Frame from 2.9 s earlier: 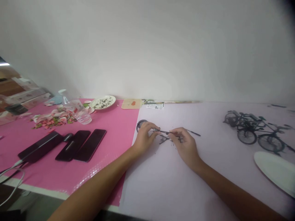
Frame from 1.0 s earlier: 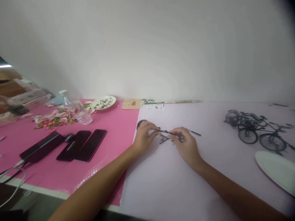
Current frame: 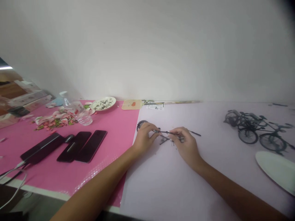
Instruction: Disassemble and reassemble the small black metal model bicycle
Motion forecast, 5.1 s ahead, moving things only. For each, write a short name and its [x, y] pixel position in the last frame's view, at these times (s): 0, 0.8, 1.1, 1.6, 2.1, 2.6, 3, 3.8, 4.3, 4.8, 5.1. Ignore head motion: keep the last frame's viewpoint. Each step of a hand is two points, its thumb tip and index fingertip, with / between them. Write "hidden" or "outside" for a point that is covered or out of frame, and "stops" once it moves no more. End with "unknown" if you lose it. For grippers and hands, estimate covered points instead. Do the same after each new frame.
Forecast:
silver model handlebar with black grips: hidden hidden hidden hidden hidden hidden [149, 128] [150, 129] [152, 127] [158, 128] [159, 131]
left hand: [163, 134]/[161, 131] [161, 133]/[161, 131] [161, 133]/[161, 131] [159, 133]/[161, 129] [159, 133]/[161, 129] [160, 133]/[162, 129] [153, 132]/[151, 125] [148, 131]/[150, 132] [152, 127]/[154, 128] [159, 127]/[158, 131] [160, 130]/[160, 134]

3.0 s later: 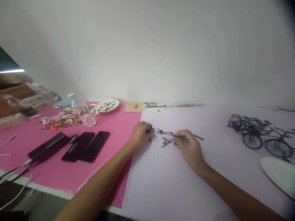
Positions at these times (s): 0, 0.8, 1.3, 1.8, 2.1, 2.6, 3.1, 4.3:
silver model handlebar with black grips: [150, 130] [152, 131] [153, 129] [160, 131] [161, 133] [162, 134] [164, 132] [164, 135]
left hand: [154, 134]/[152, 127] [150, 133]/[152, 134] [153, 129]/[155, 130] [160, 130]/[160, 133] [162, 132]/[162, 136] [162, 132]/[163, 135] [162, 132]/[167, 132] [165, 143]/[168, 131]

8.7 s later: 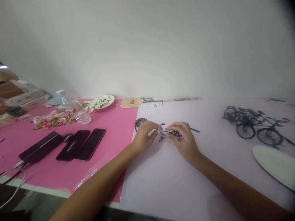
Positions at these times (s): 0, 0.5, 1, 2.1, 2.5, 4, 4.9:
black model bicycle frame: [169, 133] [171, 133] [170, 136] [169, 137] [169, 136] [166, 141] [166, 145]
silver model handlebar with black grips: [160, 131] [163, 133] [162, 137] [161, 137] [161, 137] [161, 141] [162, 144]
left hand: [159, 131]/[162, 132] [164, 142]/[167, 127] [166, 144]/[159, 145] [162, 140]/[156, 144] [164, 137]/[154, 143] [161, 137]/[155, 144] [163, 140]/[165, 151]
right hand: [167, 133]/[167, 129] [173, 129]/[171, 132] [170, 134]/[168, 137] [168, 135]/[167, 137] [168, 135]/[168, 137] [167, 148]/[161, 133] [169, 152]/[161, 136]

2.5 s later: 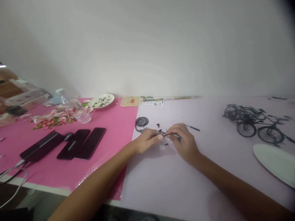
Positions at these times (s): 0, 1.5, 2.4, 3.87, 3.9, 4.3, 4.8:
black model bicycle frame: [169, 135] [166, 140] [166, 144] [165, 145] stops
silver model handlebar with black grips: [161, 136] [161, 140] [162, 143] [157, 140] stops
left hand: [164, 135]/[154, 142] [161, 136]/[155, 142] [163, 139]/[165, 149] [159, 139]/[154, 143] [160, 139]/[154, 143] [161, 138]/[155, 144] [160, 141]/[155, 145]
right hand: [168, 134]/[168, 136] [167, 147]/[161, 132] [169, 150]/[161, 134] [163, 144]/[163, 145] [163, 144]/[163, 146] [163, 146]/[164, 148] [162, 146]/[164, 150]

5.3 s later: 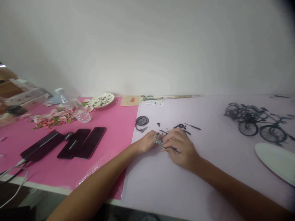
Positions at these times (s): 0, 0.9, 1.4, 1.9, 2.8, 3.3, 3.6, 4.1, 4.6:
black model bicycle frame: [165, 145] [171, 136] [171, 137] [171, 137] [171, 137] [171, 137] [172, 135] [170, 131] [167, 134]
silver model handlebar with black grips: [158, 141] [166, 130] [165, 130] [165, 130] [164, 131] [165, 131] [166, 128] [162, 123] [161, 124]
left hand: [162, 140]/[156, 145] [165, 137]/[167, 126] [163, 132]/[167, 129] [163, 132]/[167, 129] [163, 132]/[167, 129] [163, 133]/[167, 129] [165, 133]/[166, 129] [164, 127]/[162, 124] [163, 125]/[161, 127]
right hand: [164, 144]/[166, 149] [168, 135]/[170, 139] [168, 136]/[169, 140] [168, 136]/[169, 141] [168, 136]/[169, 140] [168, 135]/[170, 140] [167, 135]/[169, 136] [168, 131]/[171, 125] [168, 129]/[169, 135]

